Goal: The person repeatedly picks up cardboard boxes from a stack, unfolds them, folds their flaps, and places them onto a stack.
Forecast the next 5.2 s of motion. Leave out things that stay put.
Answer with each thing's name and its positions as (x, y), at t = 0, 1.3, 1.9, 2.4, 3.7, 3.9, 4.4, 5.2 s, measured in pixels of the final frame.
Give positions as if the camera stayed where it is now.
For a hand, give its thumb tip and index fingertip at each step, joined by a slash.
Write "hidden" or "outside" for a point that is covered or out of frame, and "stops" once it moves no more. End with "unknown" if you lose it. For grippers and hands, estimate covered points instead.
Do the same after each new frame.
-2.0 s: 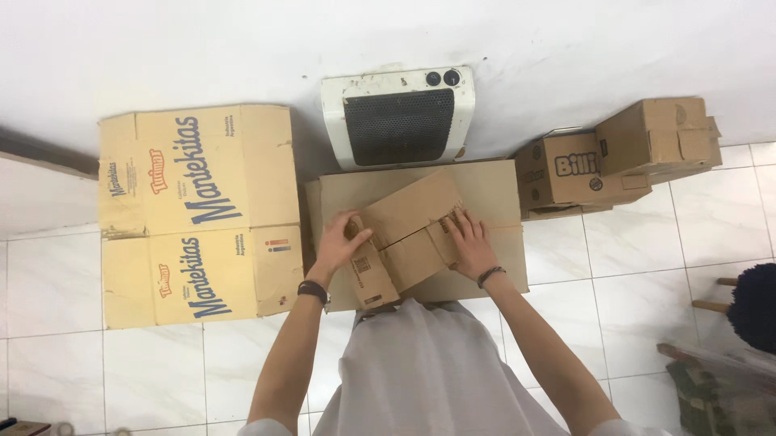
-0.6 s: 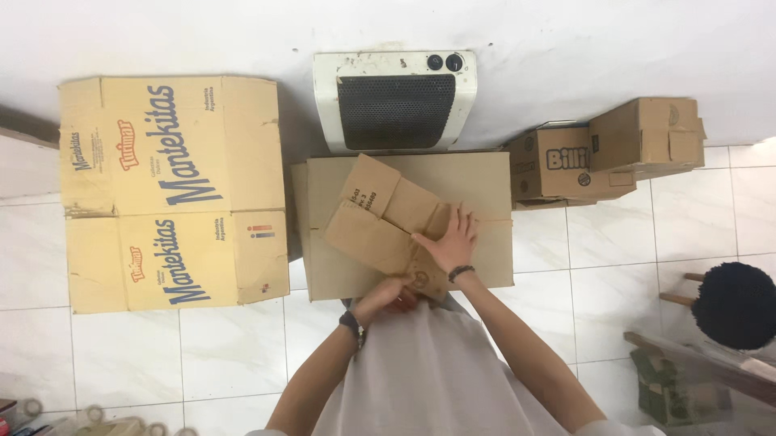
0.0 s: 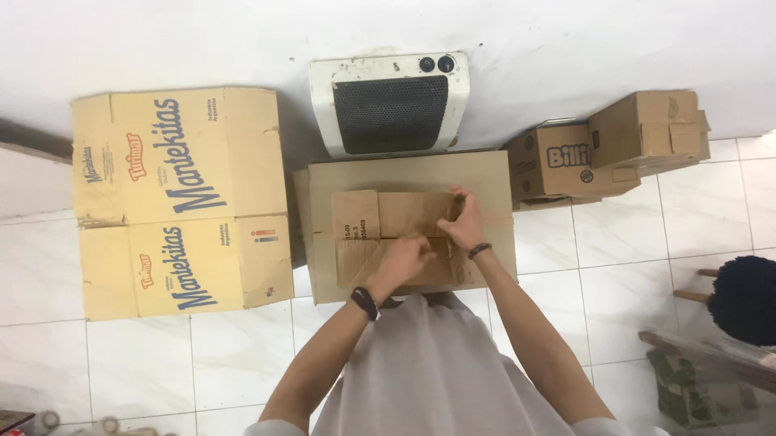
small brown cardboard box: (398, 239) (401, 236) (405, 241) (407, 243) (473, 265) (533, 273) (611, 256) (646, 176)
left hand: (434, 255)/(430, 252) (445, 189)/(431, 205) (459, 251)/(461, 219) (395, 227)/(383, 206) (414, 245)/(404, 229) (473, 256)/(459, 235) (545, 228)/(527, 211) (587, 140)/(587, 128)
right hand: (439, 220)/(453, 192) (439, 238)/(446, 216) (470, 241)/(467, 219) (456, 229)/(471, 230) (521, 269)/(524, 271) (576, 279)/(576, 281) (641, 271)/(635, 275) (637, 230)/(623, 238)

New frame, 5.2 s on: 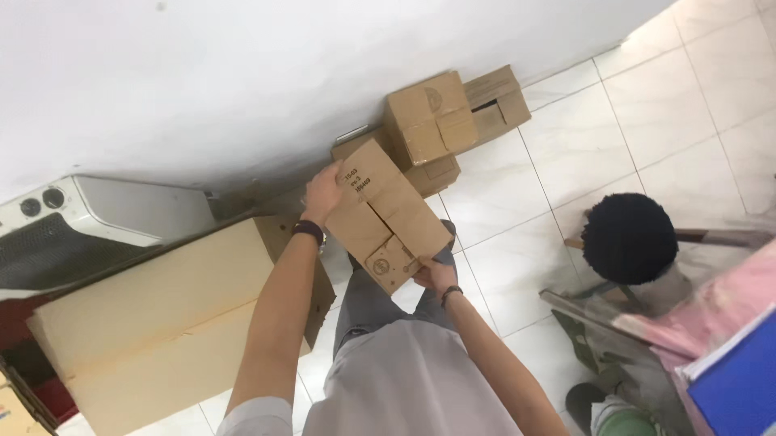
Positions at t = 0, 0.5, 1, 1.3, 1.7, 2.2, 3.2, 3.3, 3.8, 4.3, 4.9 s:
small brown cardboard box: (383, 216) (368, 188) (369, 170) (374, 163) (380, 164) (381, 167) (374, 167) stops
left hand: (338, 177)/(340, 159) (346, 152)/(349, 141) (336, 174)/(321, 184) (372, 181)/(353, 184) (376, 185)/(353, 185) (372, 189)/(352, 190) (329, 269)/(324, 278) (335, 286)/(332, 292) (322, 400)/(334, 392) outside outside
right hand: (419, 258)/(420, 262) (394, 230)/(390, 240) (410, 216)/(409, 226) (473, 158)/(498, 152) (464, 138)/(493, 124) (464, 139)/(494, 123) (415, 226)/(423, 211) (408, 228)/(414, 212) (330, 281)/(330, 257) (251, 381)/(260, 352) (143, 383)/(167, 358)

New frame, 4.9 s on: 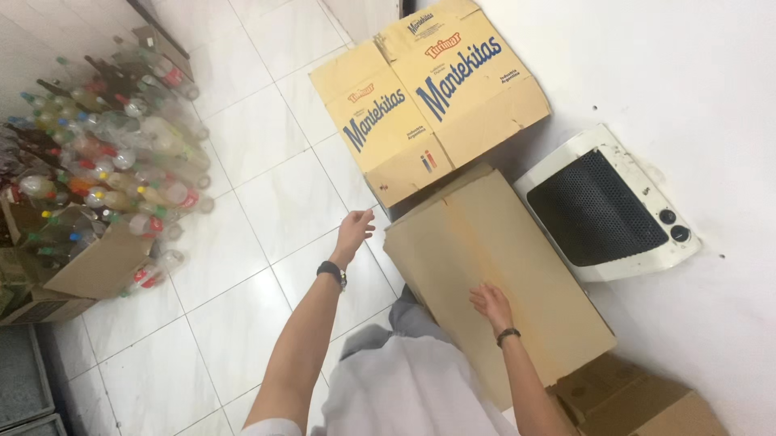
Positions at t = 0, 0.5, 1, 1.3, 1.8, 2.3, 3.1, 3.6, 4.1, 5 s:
yellow Mantekitas cardboard box: (427, 103) (427, 103) (409, 86) (350, 94) (421, 190) (511, 294) (460, 272) (472, 266) (499, 289) (539, 295)
left hand: (373, 208)/(370, 213) (351, 154)/(341, 164) (347, 113)/(343, 106) (258, 60)/(261, 42) (364, 28)/(380, 56) (441, 140)/(441, 181) (478, 137)/(458, 163) (483, 135)/(466, 165) (455, 117)/(456, 115) (447, 211)/(447, 224)
right hand: (479, 283)/(482, 285) (449, 174)/(456, 179) (453, 184)/(462, 191) (490, 193)/(519, 194) (556, 277)/(565, 259) outside/(631, 423) (506, 312)/(535, 293) (454, 323)/(477, 301) (541, 333)/(535, 340) (703, 392)/(691, 420)

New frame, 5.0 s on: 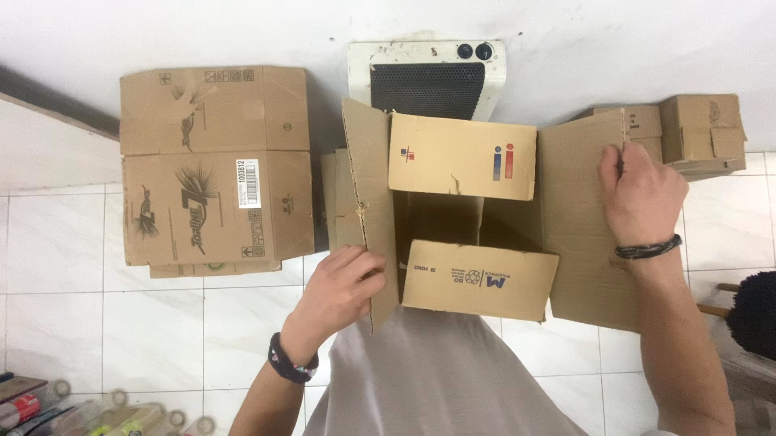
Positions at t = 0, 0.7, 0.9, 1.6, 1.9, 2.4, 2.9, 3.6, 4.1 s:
yellow Mantekitas cardboard box: (473, 218) (438, 213) (430, 210) (434, 211) (426, 210) (428, 199) (460, 193) (430, 214) (418, 200)
left hand: (358, 271)/(371, 284) (428, 261)/(431, 263) (445, 226)/(457, 196) (450, 124)/(446, 110) (469, 195)/(466, 168) (415, 127)/(403, 100) (384, 194)/(361, 198) (420, 288)/(406, 302) (375, 187)/(354, 180)
right hand: (612, 148)/(626, 171) (501, 136)/(526, 74) (472, 142)/(488, 111) (440, 180)/(451, 152) (513, 172)/(514, 148) (456, 289)/(521, 239) (498, 239)/(542, 214) (440, 190)/(466, 146) (447, 158)/(481, 130)

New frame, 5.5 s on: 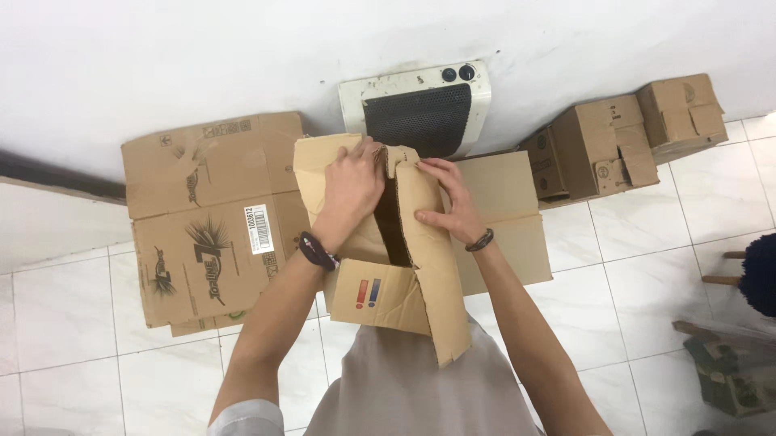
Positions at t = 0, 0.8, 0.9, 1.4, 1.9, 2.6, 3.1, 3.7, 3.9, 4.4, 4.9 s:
yellow Mantekitas cardboard box: (388, 240) (389, 236) (390, 232) (398, 235) (447, 228) (454, 200) (434, 222) (428, 213) (425, 214) (411, 236) (411, 231)
left hand: (383, 158)/(380, 151) (378, 173)/(376, 146) (340, 158)/(320, 128) (327, 185)/(317, 178) (353, 208)/(366, 169) (371, 237)/(374, 229) (342, 257)/(347, 222) (361, 227)/(332, 222) (360, 225)/(330, 222) (410, 234)/(357, 208) (421, 217)/(389, 185)
right hand: (413, 216)/(419, 163) (470, 179)/(462, 170) (462, 198)/(464, 182) (467, 190)/(457, 185) (572, 211)/(525, 186) (457, 298)/(489, 255) (455, 282)/(488, 243) (455, 231)/(479, 207) (481, 180)/(529, 148) (453, 204)/(465, 193) (454, 175)/(453, 159)

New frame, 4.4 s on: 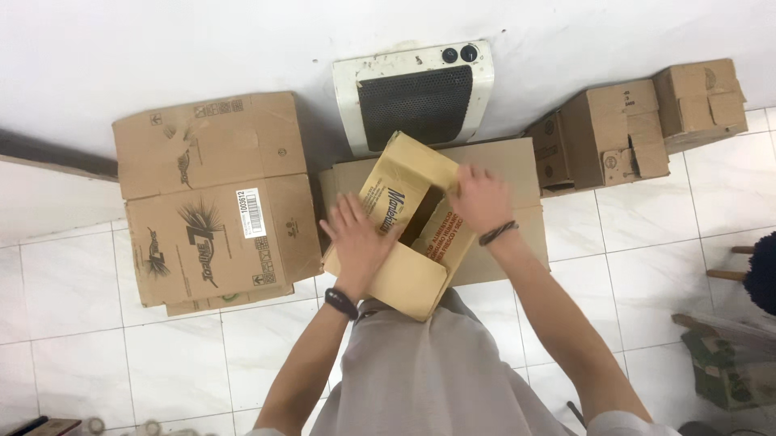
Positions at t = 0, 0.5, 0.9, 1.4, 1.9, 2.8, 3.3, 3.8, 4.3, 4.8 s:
yellow Mantekitas cardboard box: (406, 225) (406, 221) (405, 220) (409, 219) (422, 222) (429, 227) (422, 257) (430, 255) (423, 251) (421, 252)
left hand: (405, 224)/(351, 195) (417, 206)/(385, 172) (368, 181)/(366, 173) (378, 169)/(372, 159) (385, 195)/(388, 177) (421, 285)/(400, 262) (432, 247)/(446, 206) (460, 222)/(450, 203) (448, 205)/(444, 193) (475, 257)/(493, 230)
right hand: (451, 193)/(464, 183) (452, 164)/(452, 147) (460, 178)/(455, 160) (450, 213)/(448, 186) (416, 302)/(459, 257) (442, 205)/(505, 181) (467, 206)/(482, 195) (514, 205)/(510, 200) (471, 227)/(499, 212) (500, 220)/(496, 215)

